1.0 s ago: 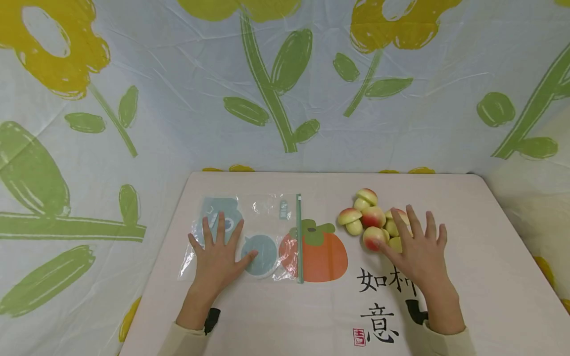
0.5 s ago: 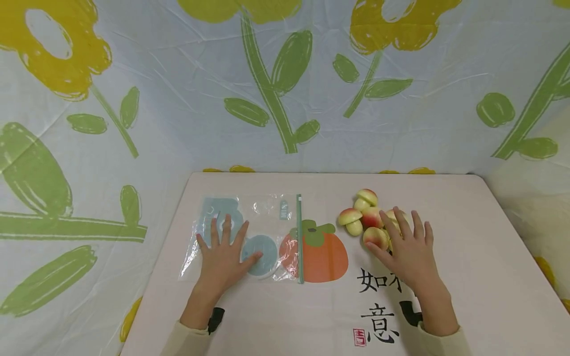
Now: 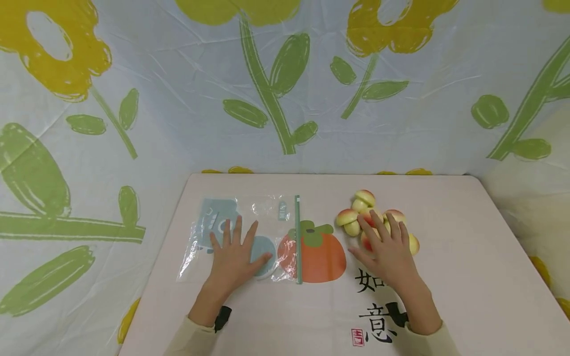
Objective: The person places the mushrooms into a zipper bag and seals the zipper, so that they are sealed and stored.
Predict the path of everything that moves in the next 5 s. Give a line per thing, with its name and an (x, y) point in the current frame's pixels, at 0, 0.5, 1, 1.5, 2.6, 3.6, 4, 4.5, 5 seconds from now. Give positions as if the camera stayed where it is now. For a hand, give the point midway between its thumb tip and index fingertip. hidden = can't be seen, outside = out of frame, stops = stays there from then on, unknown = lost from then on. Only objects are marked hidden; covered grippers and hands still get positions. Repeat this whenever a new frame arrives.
left hand: (264, 239) (273, 240) (283, 244) (289, 249) (293, 244) (292, 237) (286, 233) (274, 226) (277, 227)
right hand: (358, 236) (342, 240) (331, 245) (320, 255) (308, 254) (310, 256) (309, 256) (306, 250) (297, 239)

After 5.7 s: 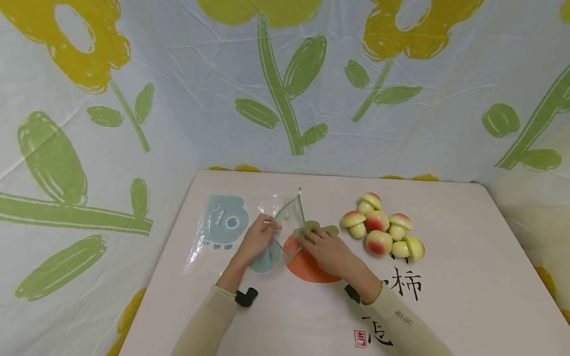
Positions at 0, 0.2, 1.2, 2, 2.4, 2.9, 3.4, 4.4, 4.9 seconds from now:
left hand: (276, 223) (274, 223) (265, 227) (272, 231) (273, 231) (275, 230) (281, 230) stops
right hand: (307, 246) (307, 248) (306, 250) (306, 248) (306, 248) (306, 247) (316, 243) (406, 228) (421, 237)

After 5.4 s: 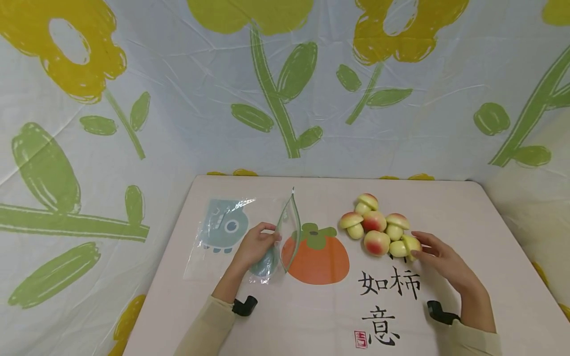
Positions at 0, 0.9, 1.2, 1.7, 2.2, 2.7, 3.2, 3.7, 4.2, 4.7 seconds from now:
yellow mushroom with red-tinted cap: (406, 248) (407, 251) (404, 250) (400, 248) (358, 227) (327, 219) (297, 216) (287, 219) (290, 225) (291, 231)
left hand: (279, 234) (279, 234) (278, 234) (278, 234) (278, 234) (279, 234) (278, 234) (276, 233) (268, 229) (268, 227)
right hand: (415, 243) (415, 247) (413, 247) (409, 244) (370, 226) (336, 217) (305, 213) (294, 217) (296, 222) (296, 225)

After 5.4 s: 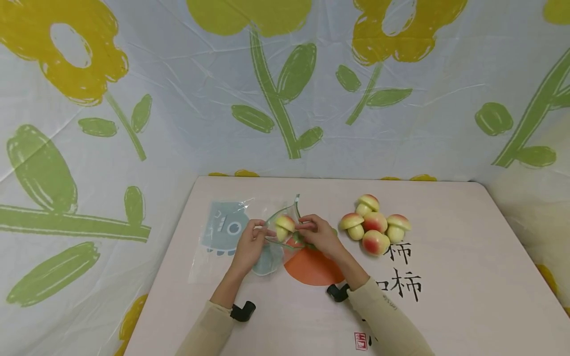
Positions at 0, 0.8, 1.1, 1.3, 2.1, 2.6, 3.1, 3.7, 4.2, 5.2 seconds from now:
right hand: (300, 227) (303, 226) (308, 225) (317, 225) (365, 220) (388, 218) (409, 209) (409, 216) (404, 220) (415, 218)

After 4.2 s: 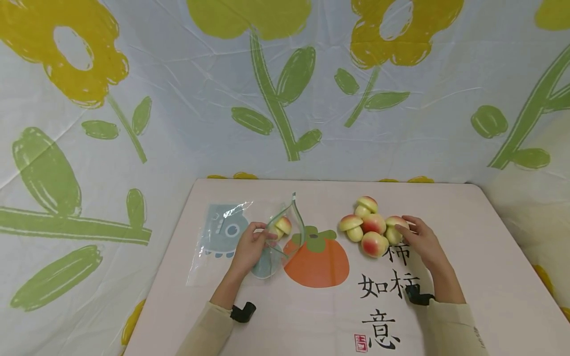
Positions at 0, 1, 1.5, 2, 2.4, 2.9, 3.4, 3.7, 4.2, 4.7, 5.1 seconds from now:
yellow mushroom with red-tinted cap: (395, 229) (402, 226) (396, 217) (376, 212) (353, 213) (326, 216) (305, 221) (301, 225) (297, 228) (295, 231) (289, 230)
right hand: (403, 221) (413, 219) (407, 210) (386, 204) (360, 206) (332, 209) (310, 214) (306, 218) (302, 222) (301, 226) (302, 228)

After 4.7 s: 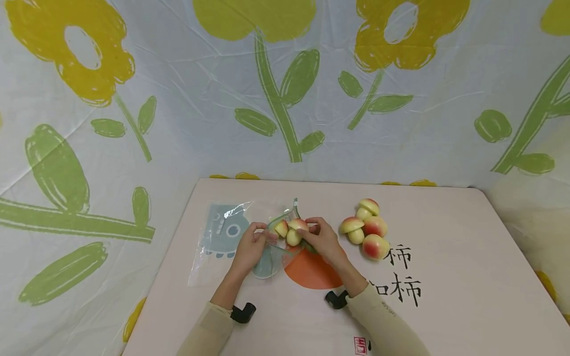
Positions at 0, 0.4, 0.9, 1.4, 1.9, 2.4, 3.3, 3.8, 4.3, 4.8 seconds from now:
yellow mushroom with red-tinted cap: (297, 231) (291, 230) (285, 227) stops
right hand: (303, 227) (303, 228) (301, 227) (296, 230) (299, 234) (303, 234) (336, 226) (364, 223) (386, 222) (393, 233)

